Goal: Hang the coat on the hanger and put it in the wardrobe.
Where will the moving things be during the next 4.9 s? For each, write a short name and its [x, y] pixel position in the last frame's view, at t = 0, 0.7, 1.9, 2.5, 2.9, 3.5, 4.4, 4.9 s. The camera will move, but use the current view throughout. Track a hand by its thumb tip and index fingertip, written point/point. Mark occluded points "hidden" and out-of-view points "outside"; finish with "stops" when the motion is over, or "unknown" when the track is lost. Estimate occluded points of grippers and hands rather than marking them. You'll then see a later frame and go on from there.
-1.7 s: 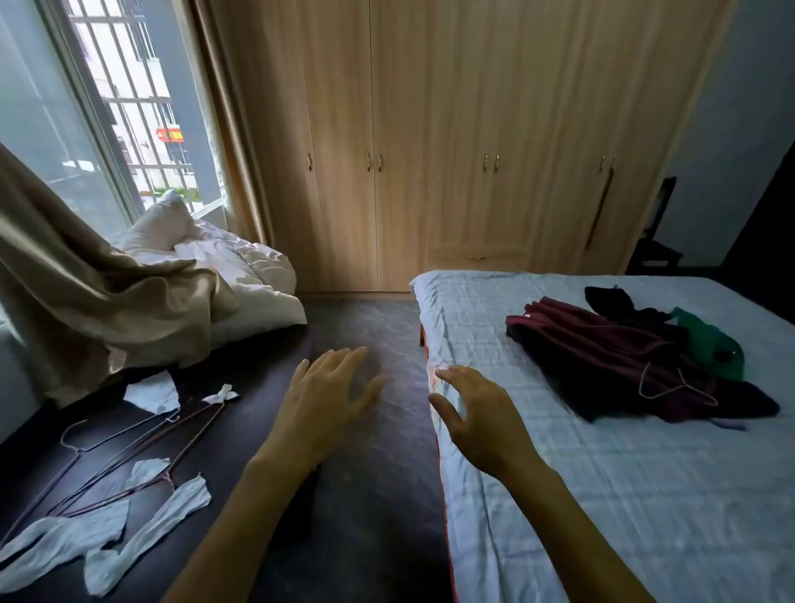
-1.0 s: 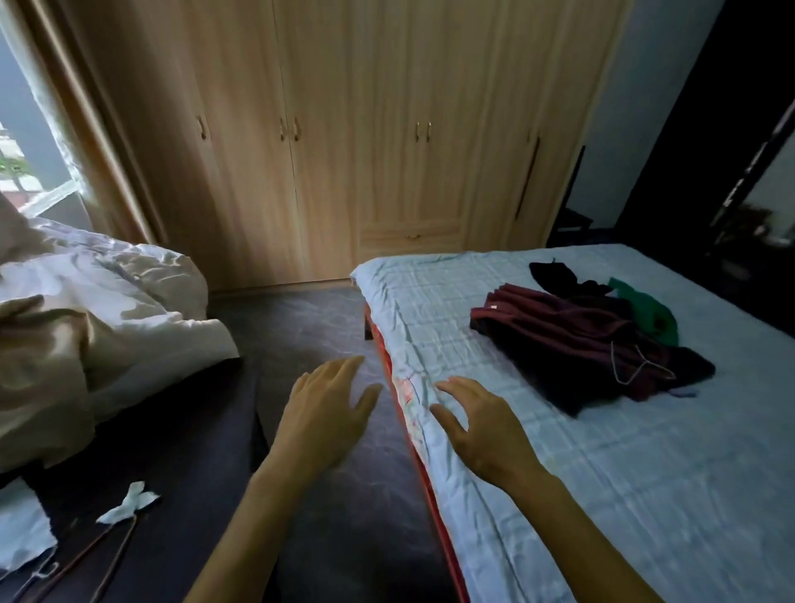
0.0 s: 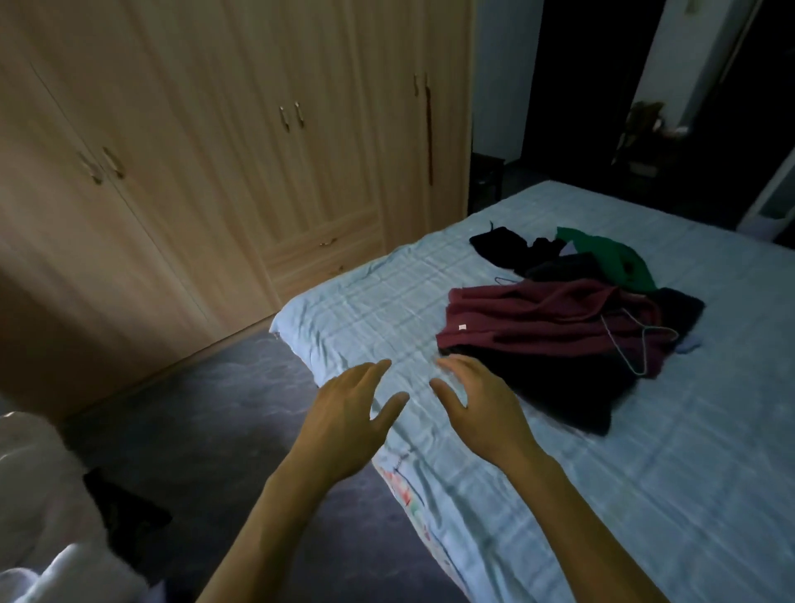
maroon coat: [547, 320] [547, 320] [547, 320] [547, 320] [560, 326] [555, 286] [517, 158] [483, 179]
teal hanger: [636, 336] [636, 336] [636, 336] [636, 336] [636, 336] [604, 300] [601, 142] [558, 147]
left hand: [407, 389]/[391, 351] [394, 256]/[404, 247] [556, 255]/[562, 257] [601, 282]/[600, 277] [605, 303]/[603, 297] [595, 255]/[598, 256] [577, 124]/[589, 113] [543, 126]/[542, 118]
right hand: [434, 379]/[436, 359] [420, 272]/[434, 264] [570, 266]/[581, 276] [599, 300]/[607, 306] [618, 321]/[651, 323] [613, 286]/[613, 291] [613, 107]/[601, 110] [585, 97]/[568, 111]

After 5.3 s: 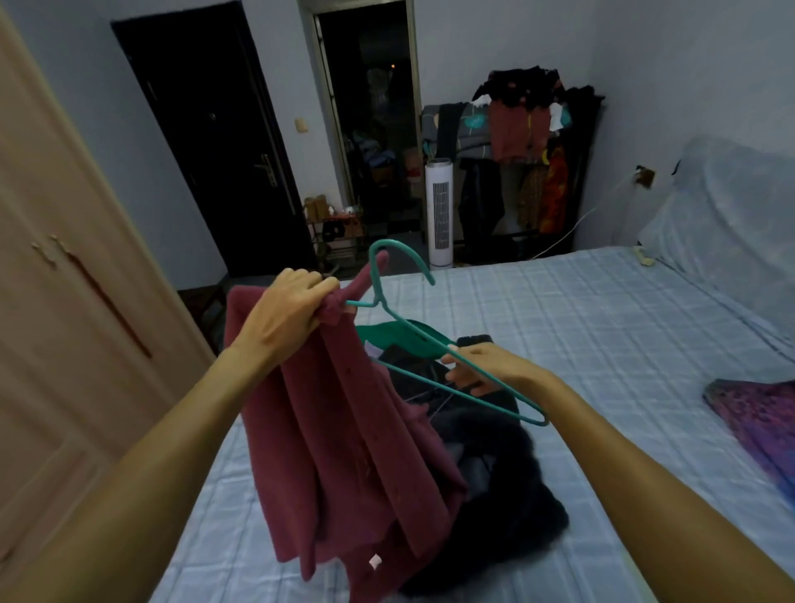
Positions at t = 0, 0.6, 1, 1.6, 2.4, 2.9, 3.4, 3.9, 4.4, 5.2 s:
maroon coat: [348, 441] [342, 445] [348, 428] [320, 417] [396, 358] [411, 353] [444, 330] [434, 319] [430, 333] [452, 354]
teal hanger: [379, 329] [334, 338] [309, 333] [304, 286] [373, 239] [418, 223] [450, 190] [441, 194] [458, 223] [477, 244]
left hand: [337, 307]/[333, 297] [312, 302]/[298, 308] [280, 323]/[263, 320] [226, 291]/[227, 281] [314, 229]/[304, 237] [331, 198]/[333, 197] [327, 264]/[337, 248] [367, 183]/[359, 198] [372, 188]/[387, 210] [399, 224]/[402, 210]
right hand: [446, 346]/[441, 361] [374, 411]/[384, 380] [447, 338]/[439, 343] [435, 255]/[441, 254] [430, 206]/[430, 166] [480, 211]/[492, 211] [517, 186]/[526, 178] [499, 180]/[501, 173] [486, 128]/[479, 156] [512, 146]/[499, 144]

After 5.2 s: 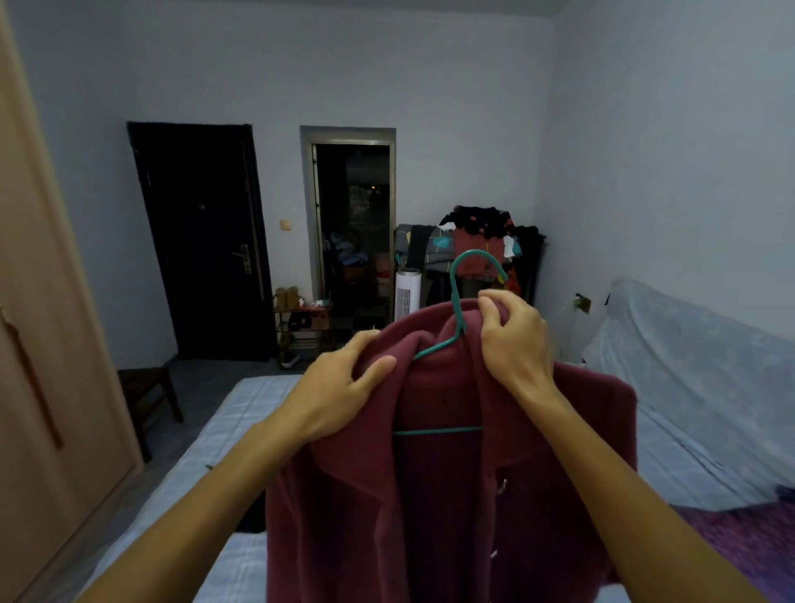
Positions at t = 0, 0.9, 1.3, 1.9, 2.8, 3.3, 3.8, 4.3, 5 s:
maroon coat: [441, 485] [379, 517] [343, 528] outside hidden hidden hidden hidden hidden
teal hanger: [453, 367] [374, 364] [285, 372] outside hidden hidden hidden hidden hidden
left hand: [391, 351]/[393, 336] [371, 362]/[333, 345] [244, 376]/[209, 336] outside unknown
right hand: [486, 296]/[475, 291] [424, 359]/[433, 355] [354, 357]/[365, 360] outside unknown

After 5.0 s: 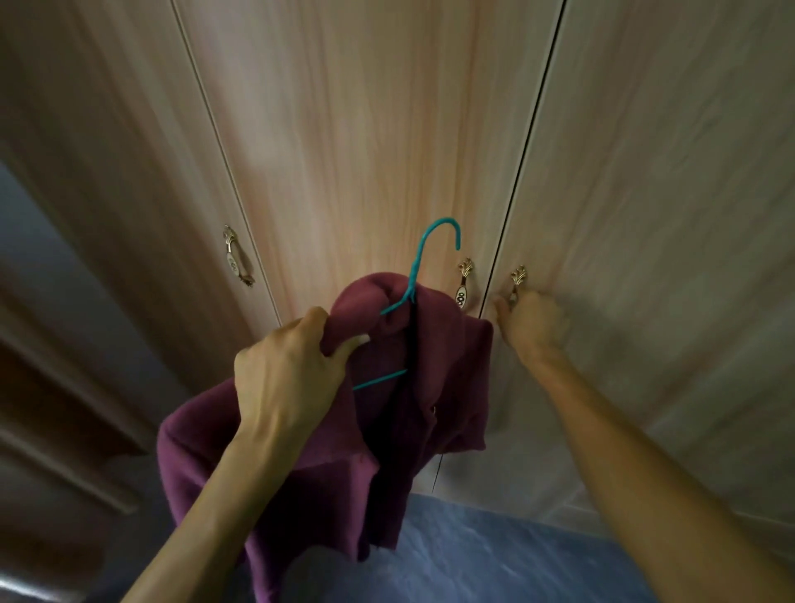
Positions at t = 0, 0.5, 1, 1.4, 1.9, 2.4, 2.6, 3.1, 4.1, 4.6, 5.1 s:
maroon coat: [342, 435] [302, 534] outside outside outside outside outside outside [412, 557] [458, 597] outside
teal hanger: [404, 323] [378, 380] [449, 520] outside outside outside outside outside [472, 315] [490, 365] outside
wooden wardrobe door: [640, 249] [693, 266] outside outside outside outside outside outside stops
wooden wardrobe door: [366, 199] [366, 199] [366, 199] [366, 199] [366, 199] [366, 199] [366, 199] [366, 199] [366, 199] [392, 106] [325, 125]
left hand: [367, 338]/[322, 348] [335, 399]/[283, 413] [390, 526]/[320, 513] outside outside outside outside outside [402, 346]/[336, 383] [424, 404]/[368, 440] outside
right hand: [501, 291]/[516, 301] [518, 329]/[527, 339] [676, 531]/[666, 522] [687, 534]/[774, 509] outside outside outside outside [487, 172]/[530, 151] [481, 192]/[527, 166] [402, 307]/[470, 242]

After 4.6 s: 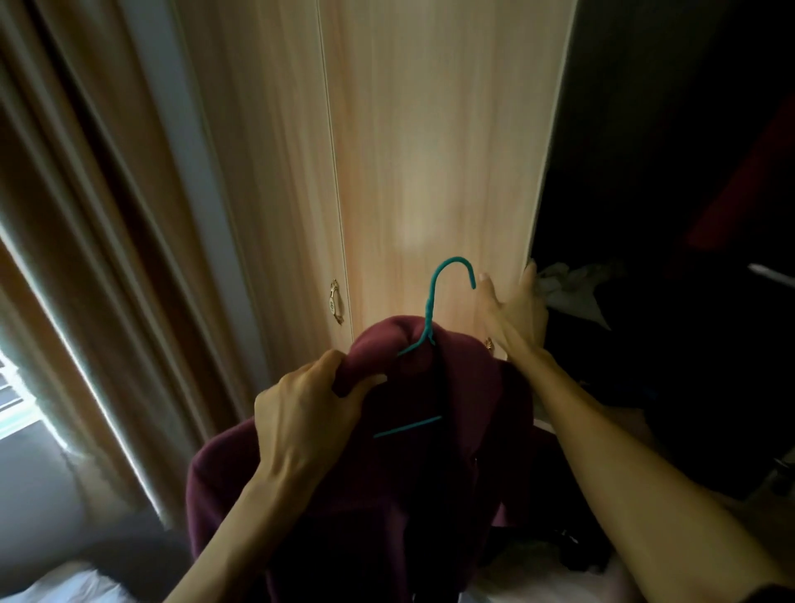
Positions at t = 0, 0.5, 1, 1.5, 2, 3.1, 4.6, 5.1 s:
maroon coat: [373, 485] outside outside outside [12, 585] [447, 167] outside outside
teal hanger: [427, 364] [236, 502] outside outside outside outside outside outside
wooden wardrobe door: [435, 218] [375, 229] [254, 258] [229, 216] [187, 184] stops
left hand: [384, 375]/[349, 383] [215, 498]/[163, 508] outside outside outside outside outside outside
right hand: [485, 275]/[533, 262] [395, 328]/[453, 302] [196, 370]/[240, 315] [124, 339]/[143, 288] [184, 306]/[202, 270] [525, 14]/outside outside outside

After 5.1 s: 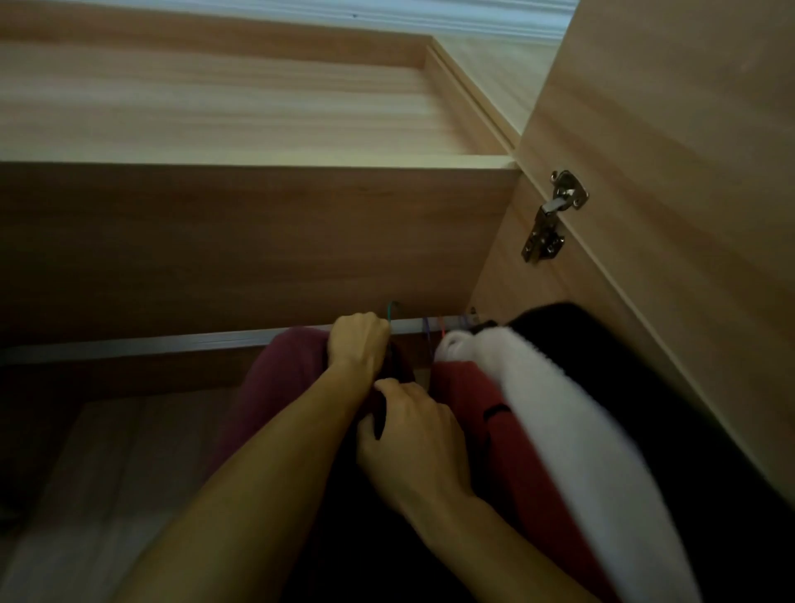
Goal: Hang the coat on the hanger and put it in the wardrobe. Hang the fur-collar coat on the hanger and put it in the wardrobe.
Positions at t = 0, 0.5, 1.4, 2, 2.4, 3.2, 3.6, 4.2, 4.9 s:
maroon coat: [335, 485] [345, 524] outside outside outside hidden hidden hidden hidden
teal hanger: [390, 326] [376, 347] [376, 344] [376, 344] hidden hidden hidden hidden hidden
left hand: [377, 336]/[375, 337] [367, 373]/[361, 375] outside/[248, 517] unknown
right hand: [364, 401]/[367, 370] [374, 398]/[369, 348] [364, 552]/[375, 484] unknown

